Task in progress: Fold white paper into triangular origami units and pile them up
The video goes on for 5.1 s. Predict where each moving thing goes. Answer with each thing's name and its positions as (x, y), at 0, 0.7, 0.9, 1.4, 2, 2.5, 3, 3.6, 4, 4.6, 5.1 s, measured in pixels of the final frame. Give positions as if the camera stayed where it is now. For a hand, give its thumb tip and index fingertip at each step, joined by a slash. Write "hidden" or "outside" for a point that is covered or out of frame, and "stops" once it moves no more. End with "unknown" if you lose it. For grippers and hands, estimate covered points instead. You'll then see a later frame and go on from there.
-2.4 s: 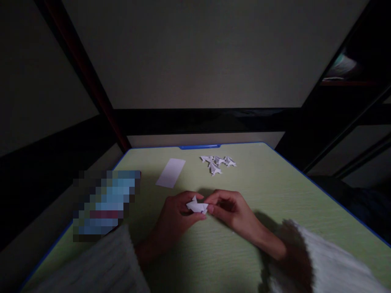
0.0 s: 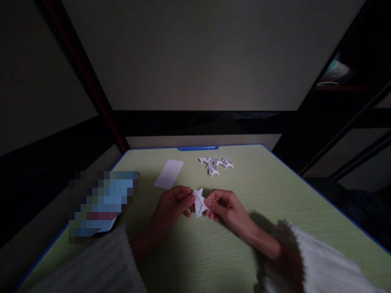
folded white origami unit: (199, 202) (198, 200) (214, 182) (228, 172) stops
left hand: (196, 197)/(194, 197) (192, 194)/(189, 197) (191, 195)/(189, 197) (193, 198)/(190, 201) (175, 189)/(174, 182) (166, 186)/(168, 184) (161, 187)/(168, 176) (170, 187)/(170, 186) (162, 189)/(175, 182) (160, 187)/(170, 185) (161, 180)/(167, 183)
right hand: (203, 200)/(206, 211) (202, 204)/(207, 211) (219, 184)/(224, 190) (233, 174)/(240, 181) (234, 179)/(232, 182) (231, 184)/(227, 187) (230, 188)/(225, 191) stops

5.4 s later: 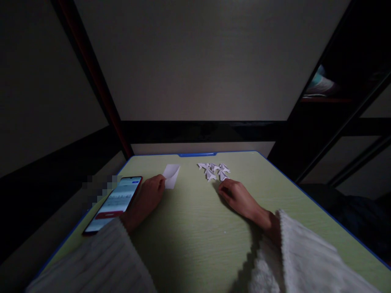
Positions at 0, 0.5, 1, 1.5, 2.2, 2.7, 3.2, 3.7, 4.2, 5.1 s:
white rectangular paper sheet: (170, 175) (174, 173) (193, 193) (200, 197) (195, 215) (189, 204) (197, 201) stops
left hand: (164, 181)/(166, 184) (162, 176)/(165, 177) (180, 193)/(186, 192) (179, 194)/(181, 198) (196, 201)/(194, 199) (187, 192)/(183, 198) (198, 203)/(199, 205) (197, 201)/(196, 205) stops
right hand: (223, 192)/(219, 195) (222, 192)/(219, 195) (208, 206)/(206, 176) (213, 195)/(211, 189) (206, 200)/(203, 193) (200, 225)/(194, 228) (204, 201)/(211, 205) (204, 197)/(211, 203) stops

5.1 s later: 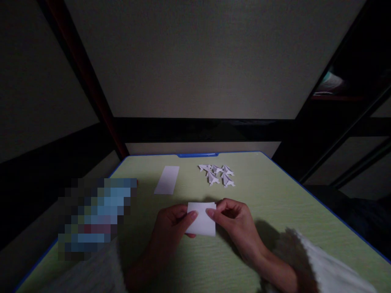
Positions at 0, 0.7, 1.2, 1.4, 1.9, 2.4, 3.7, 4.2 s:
white rectangular paper sheet: (202, 219) (206, 229) (203, 217) (200, 212) (203, 221) (199, 248) (222, 262) (211, 243)
left hand: (198, 213)/(201, 217) (205, 231)/(203, 246) (201, 221)/(204, 230) (199, 218)/(201, 228) (208, 235)/(209, 255) (201, 222)/(189, 239) (202, 237)/(200, 247) (195, 214)/(195, 233)
right hand: (208, 211)/(217, 218) (206, 213)/(218, 194) (203, 219)/(213, 201) (206, 214)/(216, 201) (215, 205)/(220, 202) (204, 225)/(207, 223) (215, 235)/(216, 216) (212, 220)/(219, 210)

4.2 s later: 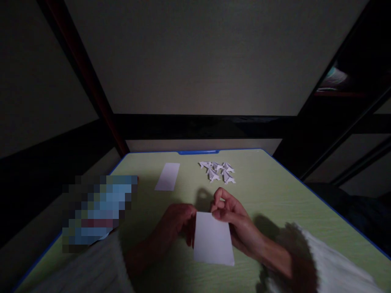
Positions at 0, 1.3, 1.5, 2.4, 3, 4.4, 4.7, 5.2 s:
white rectangular paper sheet: (213, 238) (184, 210) (192, 223) (180, 210) (186, 217) (200, 206) stops
left hand: (197, 209)/(196, 228) (178, 193)/(177, 203) (189, 201)/(185, 215) (176, 192)/(174, 202) (185, 196)/(181, 207) (202, 213)/(199, 203) (200, 209)/(197, 202) (200, 208)/(199, 204)
right hand: (214, 216)/(220, 206) (220, 219)/(221, 208) (212, 213)/(215, 205) (206, 215)/(210, 224) (201, 236)/(191, 235) (209, 201)/(212, 207) (206, 208)/(209, 208) (205, 208)/(211, 213)

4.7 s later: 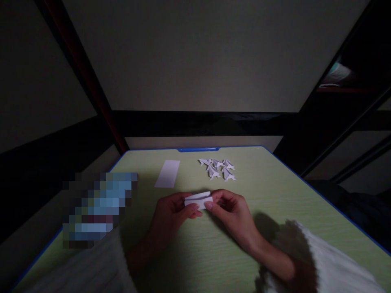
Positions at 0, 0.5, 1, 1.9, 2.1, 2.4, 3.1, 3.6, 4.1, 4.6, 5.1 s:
white rectangular paper sheet: (198, 202) (199, 204) (199, 204) (200, 216) (196, 211) (195, 215) (198, 219) (197, 215) (201, 232) (194, 217) (196, 214)
left hand: (200, 205)/(196, 198) (200, 204)/(198, 200) (200, 203)/(199, 201) (201, 210)/(198, 211) (195, 206)/(193, 202) (197, 207)/(195, 204) (200, 215)/(196, 231) (195, 202)/(194, 222) (200, 213)/(191, 233) (189, 199)/(182, 216) (190, 201)/(187, 219)
right hand: (205, 204)/(209, 204) (204, 204)/(210, 209) (205, 203)/(212, 211) (200, 214)/(208, 205) (198, 228)/(197, 221) (205, 217)/(193, 217) (198, 216)/(199, 224) (202, 208)/(205, 217) (197, 217)/(202, 231) (203, 212)/(207, 224) (202, 207)/(208, 227)

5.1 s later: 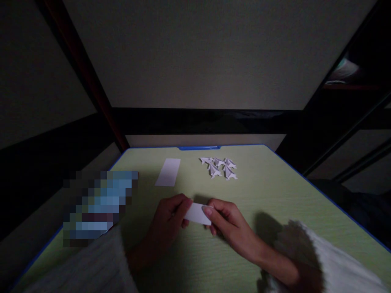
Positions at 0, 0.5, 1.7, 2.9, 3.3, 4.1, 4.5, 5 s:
white rectangular paper sheet: (198, 214) (200, 238) (209, 217) (208, 210) (208, 209) (204, 203) (203, 205) (204, 208)
left hand: (192, 201)/(188, 219) (204, 221)/(196, 238) (198, 207)/(197, 211) (212, 235)/(203, 217) (210, 228)/(204, 214) (196, 197)/(197, 211) (199, 202)/(192, 202) (196, 210)/(195, 212)
right hand: (203, 207)/(210, 227) (202, 216)/(214, 235) (213, 196)/(219, 217) (202, 222)/(211, 213) (204, 222)/(209, 210) (208, 209)/(211, 212) (206, 207)/(211, 219) (204, 211)/(206, 222)

